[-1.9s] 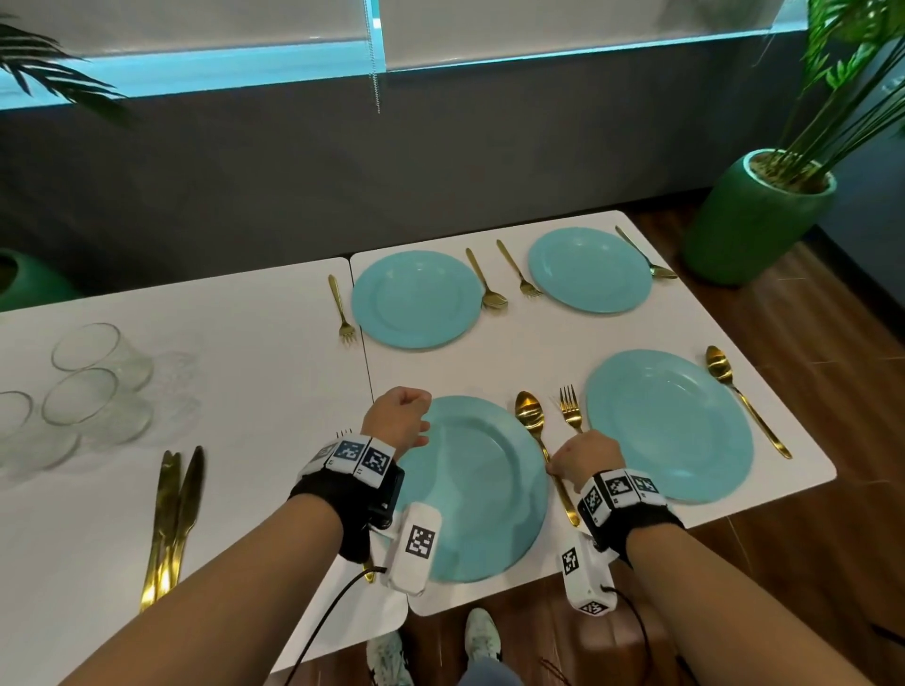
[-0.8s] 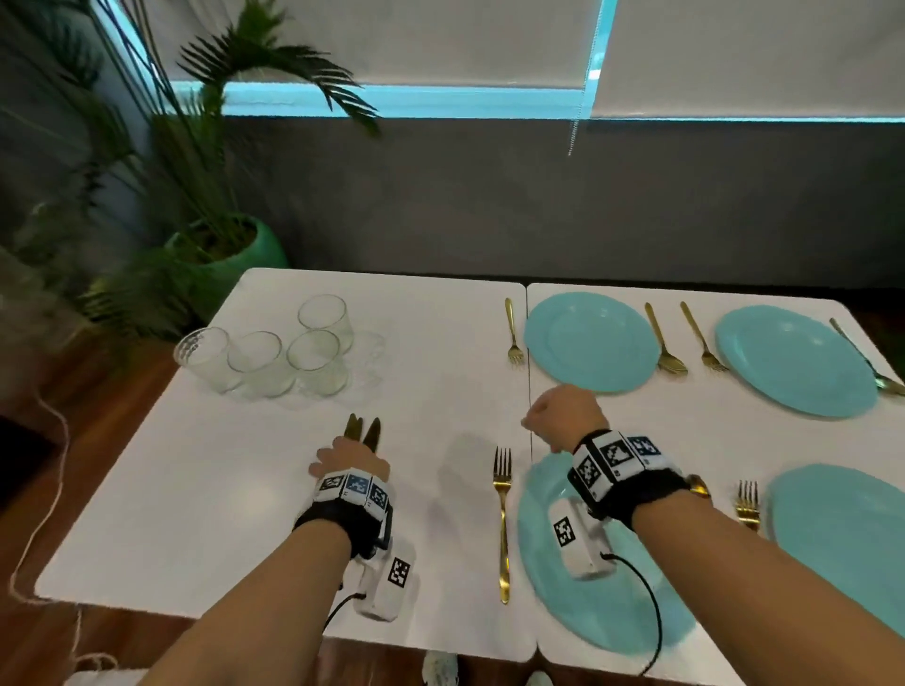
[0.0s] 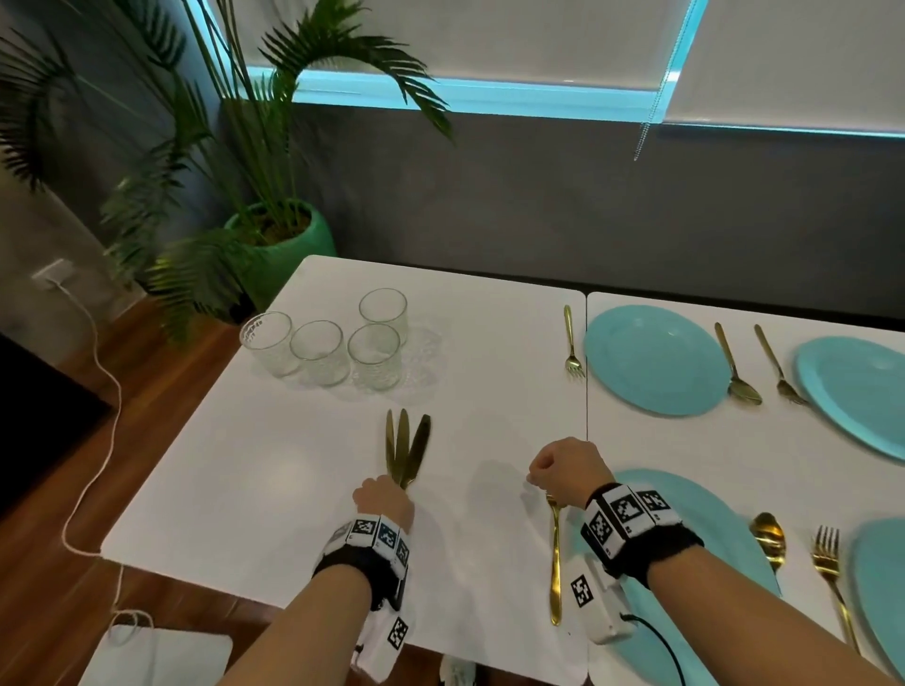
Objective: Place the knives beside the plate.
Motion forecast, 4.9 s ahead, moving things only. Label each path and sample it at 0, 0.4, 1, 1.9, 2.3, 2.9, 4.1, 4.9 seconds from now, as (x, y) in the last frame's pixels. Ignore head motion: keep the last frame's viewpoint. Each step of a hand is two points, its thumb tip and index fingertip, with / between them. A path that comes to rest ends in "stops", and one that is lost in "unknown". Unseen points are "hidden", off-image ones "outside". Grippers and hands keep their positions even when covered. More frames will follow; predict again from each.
gold knife: hidden hidden (670, 407) (796, 592) (798, 590) (801, 555) stops
gold knife: hidden hidden hidden hidden (886, 535) (727, 404) hidden (760, 355)
gold knife: (402, 455) (456, 442) (670, 434) (742, 439) (741, 436) (737, 424) (694, 325) (664, 306)
left hand: (390, 486)/(387, 480) (449, 465)/(449, 471) (651, 443)/(664, 454) (693, 442)/(702, 450) (694, 439)/(703, 447) (688, 430)/(704, 440) (661, 349)/(660, 344) (639, 333)/(636, 327)
right hand: (529, 472)/(532, 479) (534, 469)/(535, 478) (653, 453)/(650, 445) (813, 604)/(836, 617) (834, 617)/(861, 623) (852, 574)/(854, 582) (796, 375)/(826, 378) (759, 364)/(771, 366)

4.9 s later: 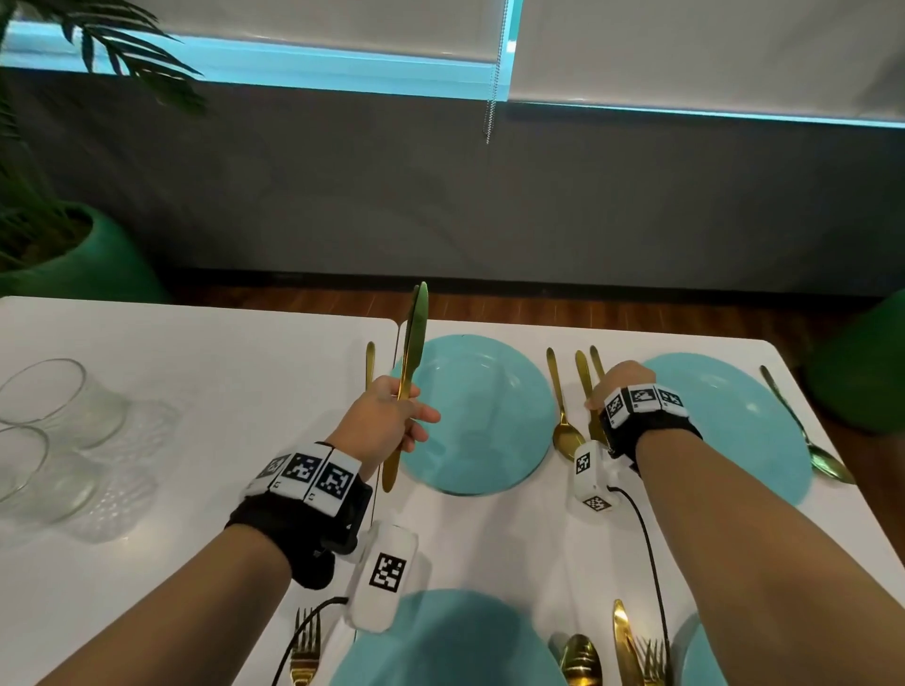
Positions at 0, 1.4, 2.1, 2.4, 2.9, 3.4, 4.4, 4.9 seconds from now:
gold knife: (590, 393) (596, 415) stops
gold knife: hidden (376, 429) (323, 422) (339, 403) (347, 391) (339, 417) stops
gold knife: (406, 385) (283, 444) (80, 407) (77, 400) (85, 394) (49, 425) outside outside
left hand: (419, 399)/(419, 388) (345, 437)/(362, 461) (186, 400)/(199, 404) (182, 395)/(194, 396) (187, 392)/(199, 394) (181, 420)/(186, 415) outside/(237, 672) outside
right hand: (590, 402)/(603, 403) (357, 443)/(349, 439) (319, 416)/(341, 421) (337, 398)/(351, 394) (351, 381)/(360, 387) (277, 379)/(302, 382) (282, 657)/(299, 665) (341, 648)/(357, 650)

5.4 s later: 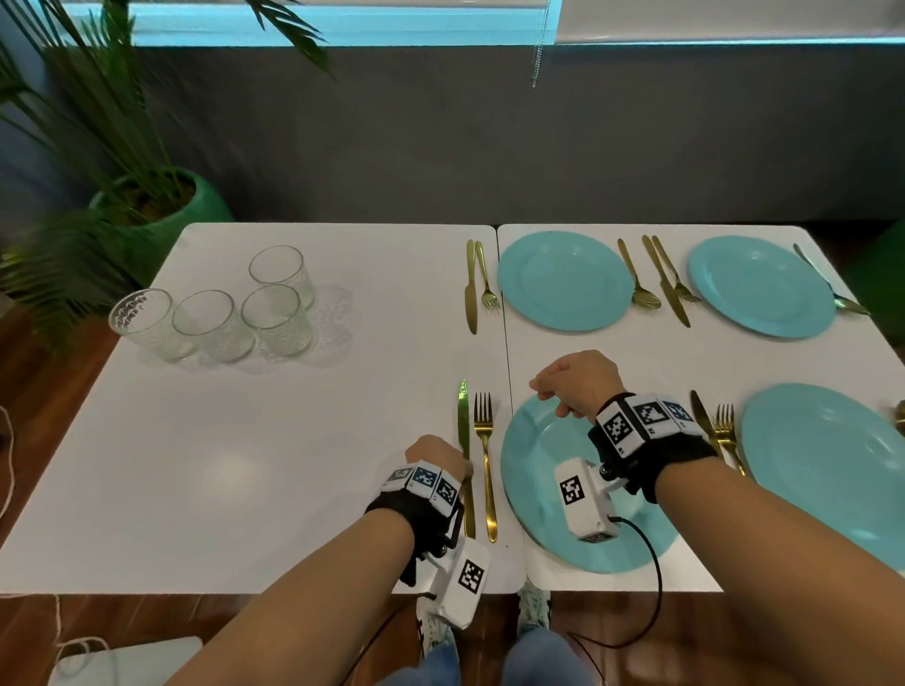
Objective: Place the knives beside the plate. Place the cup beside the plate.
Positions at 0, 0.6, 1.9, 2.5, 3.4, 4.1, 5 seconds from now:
gold knife: (465, 460) (466, 452) hidden hidden (515, 392) stops
clear textured glass: (277, 320) (277, 320) (266, 312) (257, 298) (460, 197) (716, 254) (738, 273)
clear textured glass: (281, 276) (281, 276) (281, 276) (284, 273) (591, 200) (897, 351) (878, 357)
left hand: (467, 469)/(466, 464) (473, 463)/(468, 459) (297, 324)/(259, 319) (292, 314)/(253, 302) (491, 217)/(441, 201) (746, 270)/(687, 247) (763, 292)/(711, 264)
right hand: (535, 381)/(539, 390) (527, 379)/(532, 387) (306, 310)/(332, 273) (286, 291)/(300, 275) (556, 218)/(588, 199) (864, 357)/outside (836, 362)/(900, 360)

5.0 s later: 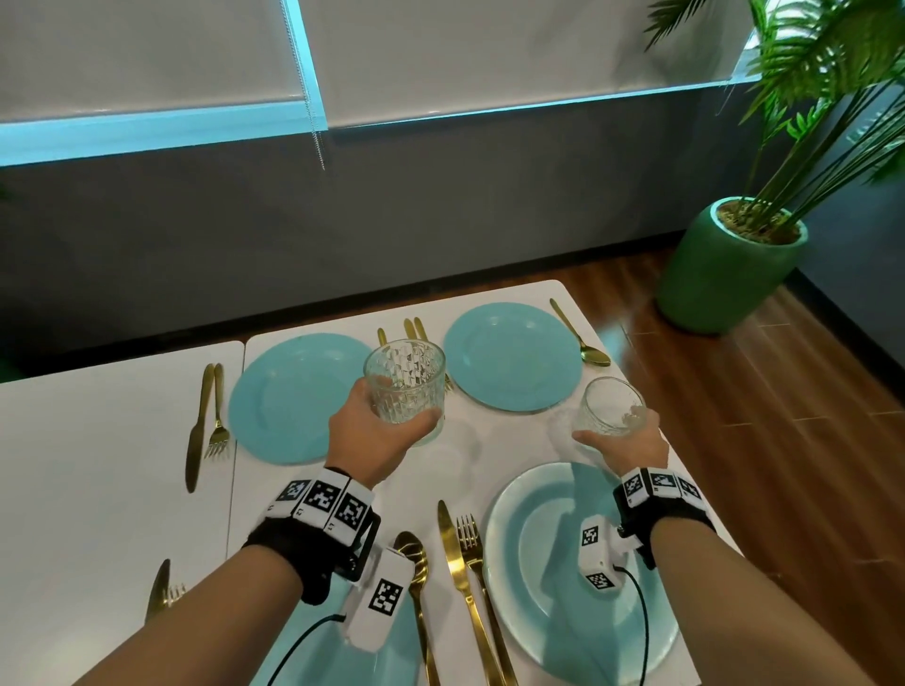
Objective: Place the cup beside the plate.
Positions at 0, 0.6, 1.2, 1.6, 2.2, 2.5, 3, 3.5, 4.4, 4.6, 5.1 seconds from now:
clear textured glass: (406, 388) (459, 411) (474, 417) (485, 437) stops
clear textured glass: outside outside outside outside outside outside outside outside outside outside (65, 479)
left hand: (432, 405)/(389, 377) (482, 448)/(444, 405) (447, 461)/(411, 408) (387, 427)/(382, 428) (378, 431)/(370, 429) (357, 422)/(355, 423) outside outside outside outside outside
right hand: (571, 431)/(632, 411) (453, 451)/(471, 399) (453, 445)/(480, 402) (461, 460)/(498, 420) (463, 469)/(510, 421) (457, 431)/(527, 348) outside/(23, 408) outside outside outside (31, 531)/(96, 454)

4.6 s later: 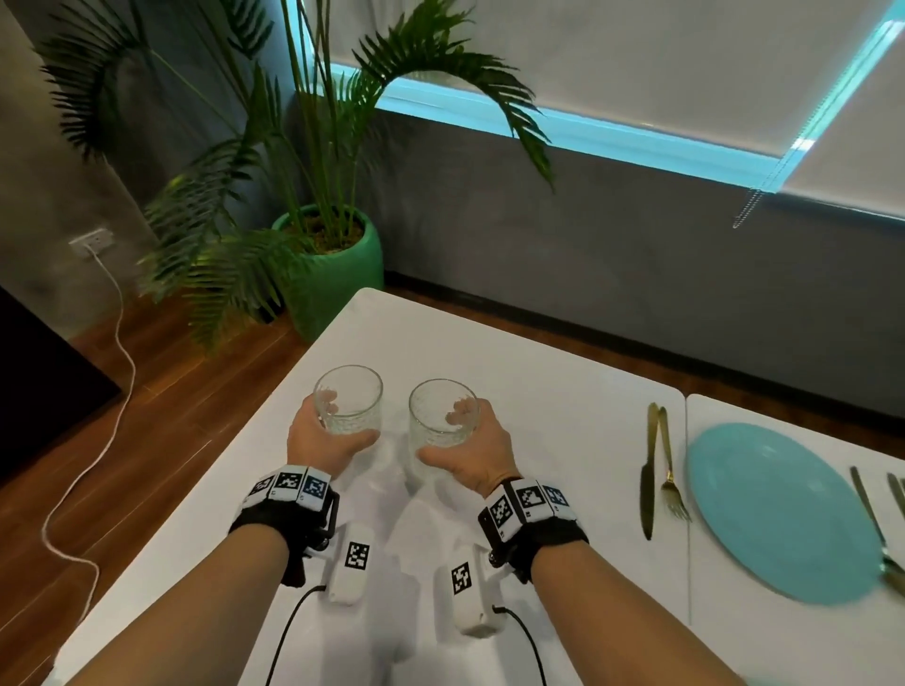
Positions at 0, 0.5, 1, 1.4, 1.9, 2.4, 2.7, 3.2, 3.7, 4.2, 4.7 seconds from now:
clear textured glass: (443, 419) (786, 567) outside outside outside outside stops
clear textured glass: (348, 403) (570, 438) (753, 529) (760, 536) (744, 540) (757, 555) (793, 587) (742, 582) (693, 572) (680, 569) (718, 592)
left hand: (374, 434)/(336, 396) (613, 496)/(561, 425) (813, 611)/(745, 513) (820, 615)/(755, 519) (804, 618)/(739, 522) (842, 647)/(749, 530) outside/(773, 560) (759, 674)/(700, 541) (638, 564)/(612, 514) (632, 554)/(609, 506) (641, 554)/(616, 510)
right hand: (419, 451)/(453, 406) (736, 596)/(772, 537) outside outside outside outside outside/(872, 609) (735, 629)/(757, 564) (682, 611)/(714, 554) (663, 600)/(698, 545) (702, 628)/(741, 572)

